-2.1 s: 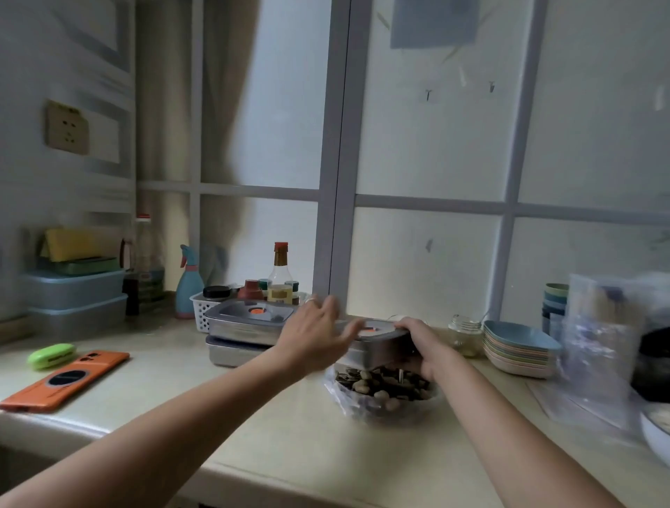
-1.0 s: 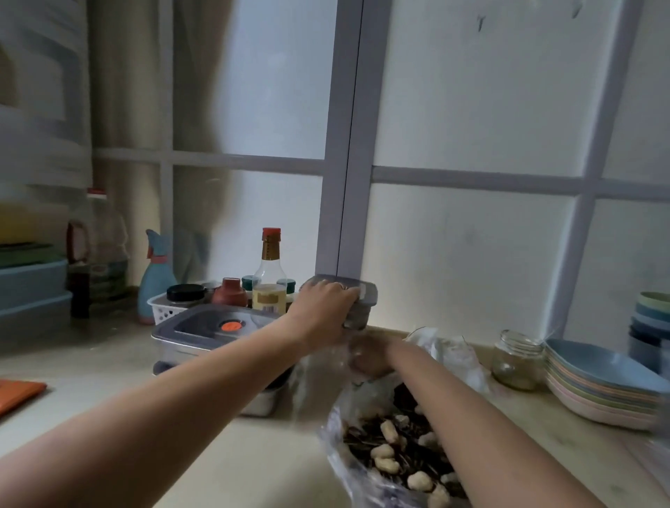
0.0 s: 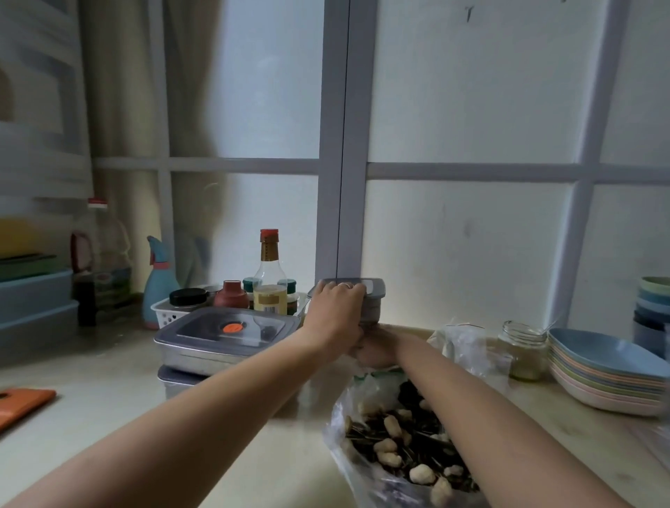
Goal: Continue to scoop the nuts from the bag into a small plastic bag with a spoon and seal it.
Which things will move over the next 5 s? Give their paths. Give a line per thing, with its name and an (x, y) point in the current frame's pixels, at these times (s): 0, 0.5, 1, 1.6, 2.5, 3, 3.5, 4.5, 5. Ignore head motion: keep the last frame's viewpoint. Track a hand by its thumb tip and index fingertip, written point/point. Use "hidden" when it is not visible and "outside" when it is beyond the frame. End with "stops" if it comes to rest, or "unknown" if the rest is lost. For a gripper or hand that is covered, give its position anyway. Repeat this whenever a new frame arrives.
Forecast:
small steel container with gray lid: (361, 297) (355, 328) (350, 339) (360, 351) (344, 382) stops
small clear zip bag: hidden hidden hidden hidden (486, 357) (478, 354) (432, 365) (390, 370) (390, 376)
left hand: (354, 318)/(361, 293) (345, 344)/(353, 325) (340, 357)/(356, 340) (347, 348)/(359, 333) (365, 371)/(362, 393) (371, 353)/(389, 355) (405, 362)/(414, 372) (376, 366)/(382, 353) (415, 408)/(403, 366)
right hand: (353, 348)/(352, 347) (405, 348)/(407, 343) (390, 348)/(399, 334) (420, 360)/(410, 358) (495, 391)/(497, 379) (501, 338)/(494, 350) (465, 348)/(454, 354) (407, 367)/(399, 366) (417, 358)/(413, 383)

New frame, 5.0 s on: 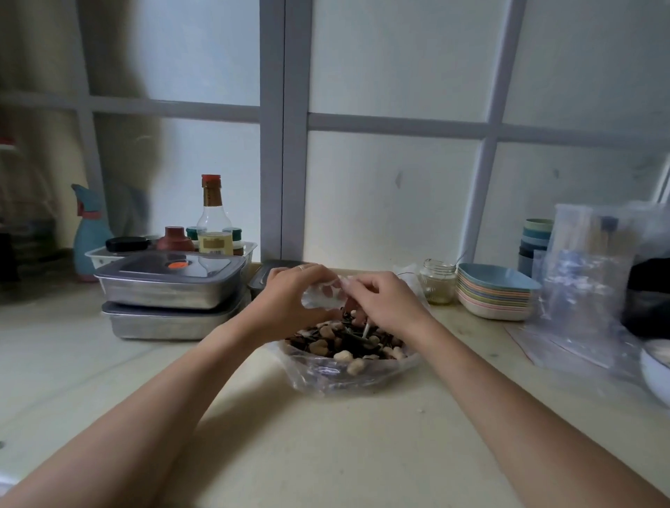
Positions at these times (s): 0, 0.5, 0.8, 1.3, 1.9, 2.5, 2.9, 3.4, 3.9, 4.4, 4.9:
small clear zip bag: (325, 294) (322, 302) (315, 302) (316, 303) (307, 309) (325, 289) (315, 307) (315, 311) (324, 319) stops
long-handled metal spoon: (367, 329) (379, 299) (382, 296) (391, 287) (389, 272) (390, 292) (391, 285) (401, 291) (404, 292) (405, 282) (399, 273)
left hand: (344, 313)/(337, 287) (335, 315)/(326, 283) (336, 314)/(318, 284) (337, 320)/(316, 283) (311, 308)/(283, 307) (325, 296)/(320, 290) (332, 316)/(311, 282) (325, 318)/(322, 283) (325, 324)/(334, 299) (349, 329)/(341, 301) (352, 324)/(334, 296)
right hand: (347, 278)/(344, 300) (356, 301)/(384, 315) (380, 287)/(384, 291) (385, 271)/(384, 286) (378, 263)/(383, 280) (381, 285)/(380, 300) (386, 274)/(381, 294) (400, 277)/(394, 295) (402, 278)/(396, 294) (406, 270)/(397, 285) (398, 258)/(392, 280)

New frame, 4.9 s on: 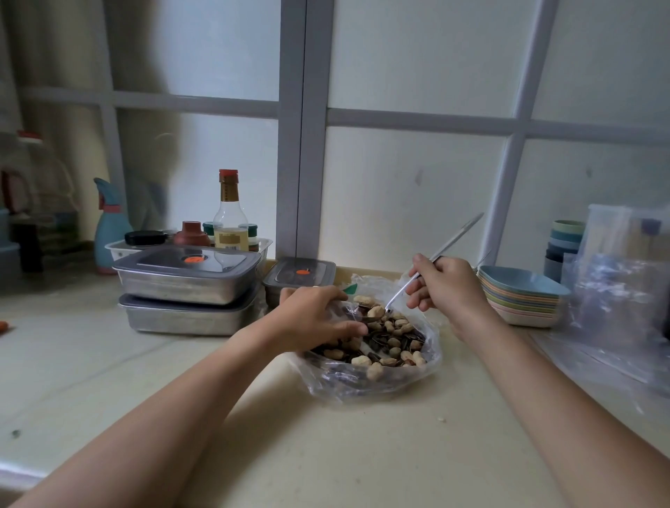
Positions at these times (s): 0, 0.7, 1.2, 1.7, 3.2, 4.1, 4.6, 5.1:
small clear zip bag: (344, 316) (343, 312) (345, 314) (348, 316) (351, 299) (359, 311) (358, 309) (361, 300)
long-handled metal spoon: (421, 273) (422, 249) (421, 251) (426, 252) (379, 214) (389, 218) (375, 220) (393, 207)
left hand: (369, 325)/(350, 296) (371, 321)/(343, 304) (373, 326)/(353, 300) (369, 330)/(358, 294) (376, 295)/(353, 302) (389, 319)/(356, 318) (386, 318)/(365, 268) (387, 304)/(358, 268)
right hand: (418, 258)/(411, 280) (412, 239)/(413, 266) (411, 241)/(410, 268) (418, 240)/(414, 267) (363, 225)/(381, 237) (376, 222)/(395, 240) (361, 227)/(380, 239) (376, 211)/(391, 223)

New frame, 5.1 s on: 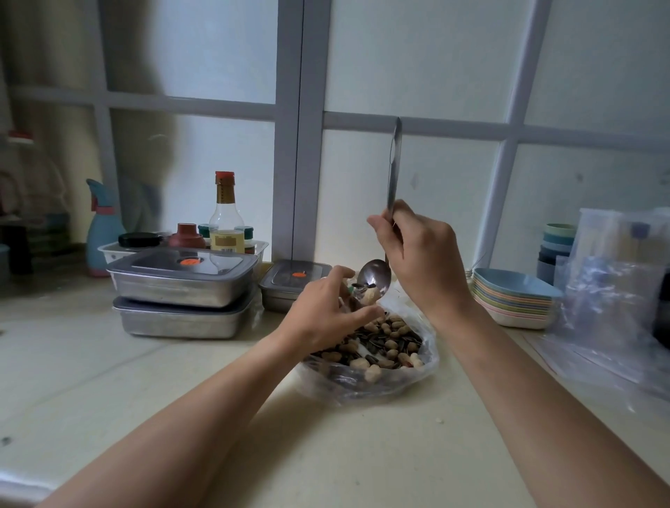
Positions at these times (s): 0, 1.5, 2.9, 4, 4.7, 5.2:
small clear zip bag: (358, 303) (334, 290) (337, 299) (335, 305) (343, 303) (351, 307)
long-handled metal spoon: (390, 209) (424, 258) (426, 269) (422, 277) (431, 283) (434, 270)
left hand: (385, 306)/(356, 270) (357, 284)/(329, 264) (346, 311)/(338, 291) (327, 299)/(328, 312) (346, 311)/(339, 297) (369, 318)/(349, 289)
right hand: (374, 214)/(389, 226) (413, 246)/(416, 275) (412, 267)/(413, 278) (404, 273)/(407, 288) (421, 277)/(417, 290) (437, 247)/(428, 271)

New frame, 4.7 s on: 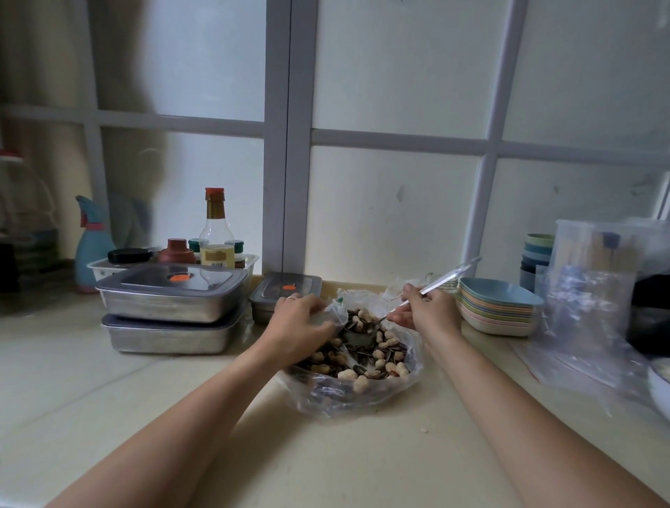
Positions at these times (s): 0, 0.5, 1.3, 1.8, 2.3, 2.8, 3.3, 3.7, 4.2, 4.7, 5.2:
small clear zip bag: (332, 315) (339, 319) (340, 325) (337, 312) (336, 312) (332, 306) (310, 292) (295, 290) (290, 293) (304, 292) (314, 295)
long-handled metal spoon: (417, 294) (419, 282) (411, 263) (387, 233) (390, 232) (390, 235) (402, 269) (366, 273) (367, 272) (378, 291) (395, 293)
left hand: (334, 323)/(328, 309) (357, 330)/(337, 301) (367, 336)/(343, 311) (367, 311)/(336, 316) (363, 310)/(338, 306) (363, 310)/(338, 300) (317, 272)/(307, 283) (305, 274)/(295, 286) (299, 279)/(284, 290) (307, 271)/(297, 285) (334, 288)/(312, 286)
right hand: (407, 288)/(404, 301) (421, 260)/(414, 283) (405, 248)/(404, 274) (369, 232)/(377, 247) (375, 229)/(381, 239) (374, 231)/(379, 240) (395, 255)/(396, 277) (353, 273)/(356, 286) (356, 270)/(357, 284) (366, 284)/(365, 307) (392, 277)/(387, 300)

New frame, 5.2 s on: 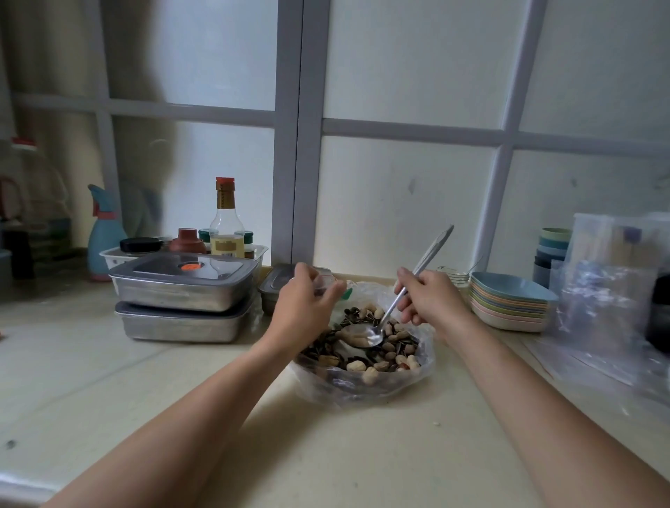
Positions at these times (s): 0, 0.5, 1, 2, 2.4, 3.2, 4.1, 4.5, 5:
small clear zip bag: (325, 286) (351, 315) (350, 312) (342, 300) (345, 303) (349, 307) (348, 320) (347, 311) (351, 309)
long-handled metal spoon: (406, 286) (433, 269) (409, 229) (404, 307) (388, 343) stops
left hand: (345, 279)/(322, 277) (368, 323)/(351, 296) (359, 299)/(344, 291) (353, 293)/(347, 301) (348, 293)/(343, 301) (354, 320)/(356, 305) (348, 308)/(351, 284) (359, 322)/(356, 292) (352, 324)/(355, 299)
right hand: (403, 270)/(397, 293) (439, 249)/(428, 273) (394, 225)/(394, 238) (383, 295)/(407, 324) (366, 295)/(358, 296) (358, 307)/(349, 301) (352, 297)/(349, 298) (346, 304)/(349, 303) (358, 302)/(356, 305)

